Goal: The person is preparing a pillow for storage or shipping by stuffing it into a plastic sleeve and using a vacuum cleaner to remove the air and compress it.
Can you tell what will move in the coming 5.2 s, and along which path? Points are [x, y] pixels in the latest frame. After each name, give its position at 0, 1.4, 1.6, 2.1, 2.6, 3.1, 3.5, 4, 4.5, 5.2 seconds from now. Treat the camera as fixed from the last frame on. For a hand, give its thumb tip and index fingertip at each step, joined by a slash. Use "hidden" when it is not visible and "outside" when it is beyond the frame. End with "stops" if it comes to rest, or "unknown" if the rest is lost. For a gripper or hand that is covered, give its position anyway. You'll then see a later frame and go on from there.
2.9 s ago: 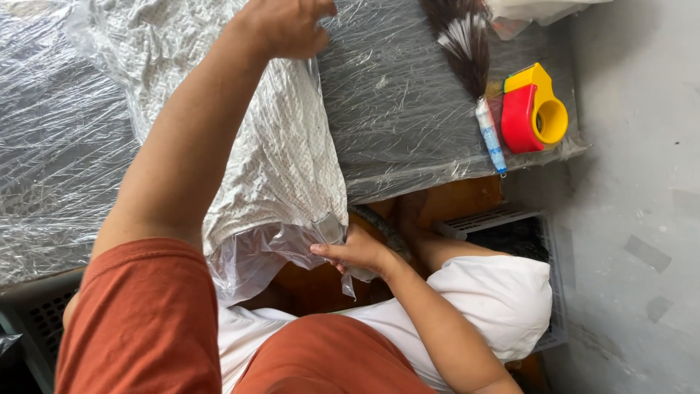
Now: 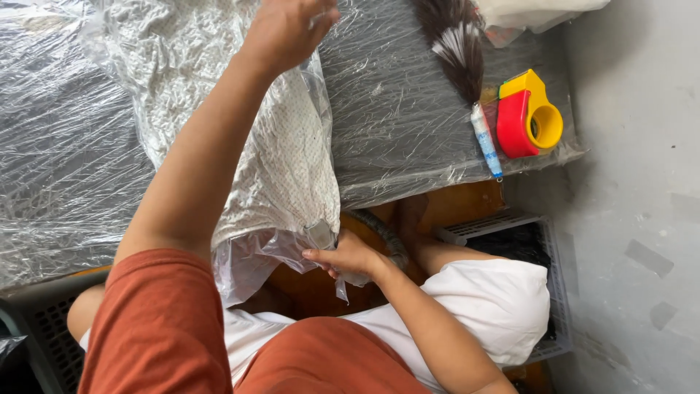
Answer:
white pillow in clear plastic sleeve: [249, 126] [244, 113] [246, 111] [249, 120] [251, 123] [244, 117] [216, 115] [203, 106] [184, 124] [190, 105]
grey vacuum hose with nozzle: [341, 260] [345, 267] [339, 260] [336, 271] [334, 270] [333, 271] [334, 269] [315, 264] [286, 279] [279, 292]
left hand: [342, 37]/[325, 41] [390, 166]/[351, 149] [397, 141]/[359, 135] [137, 70]/[137, 91] [140, 77]/[116, 85] [283, 275]/[278, 269] [227, 234]/[242, 215] [309, 250]/[311, 229] [303, 273]/[317, 286] [299, 286]/[313, 291]
right hand: [308, 256]/[318, 260] [308, 249]/[325, 256] [310, 245]/[326, 252] [313, 250]/[319, 251] [312, 248]/[318, 247] [307, 243]/[318, 242] [311, 229]/[320, 233] [284, 216]/[299, 232] [270, 231]/[271, 239] [273, 193]/[277, 201]

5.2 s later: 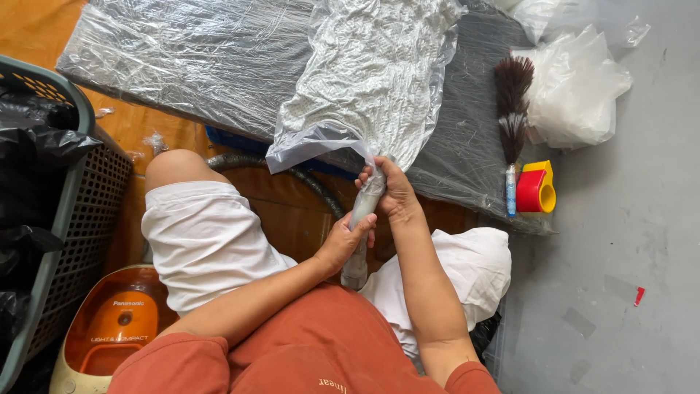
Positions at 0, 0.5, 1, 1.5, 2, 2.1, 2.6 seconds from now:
white pillow in clear plastic sleeve: [374, 72] [381, 63] [389, 72] [389, 72] [403, 66] [400, 68] [393, 104]
grey vacuum hose with nozzle: [362, 214] [366, 233] [292, 209] [378, 198] stops
left hand: [380, 216]/[378, 232] [377, 248]/[371, 262] [298, 203]/[311, 215] [345, 168]/[350, 171] [343, 163]/[353, 168] [311, 169]/[325, 173] [140, 366]/outside
right hand: [375, 156]/[371, 164] [400, 134]/[407, 147] [407, 161]/[412, 172] [406, 161]/[413, 176] [412, 159]/[427, 175] stops

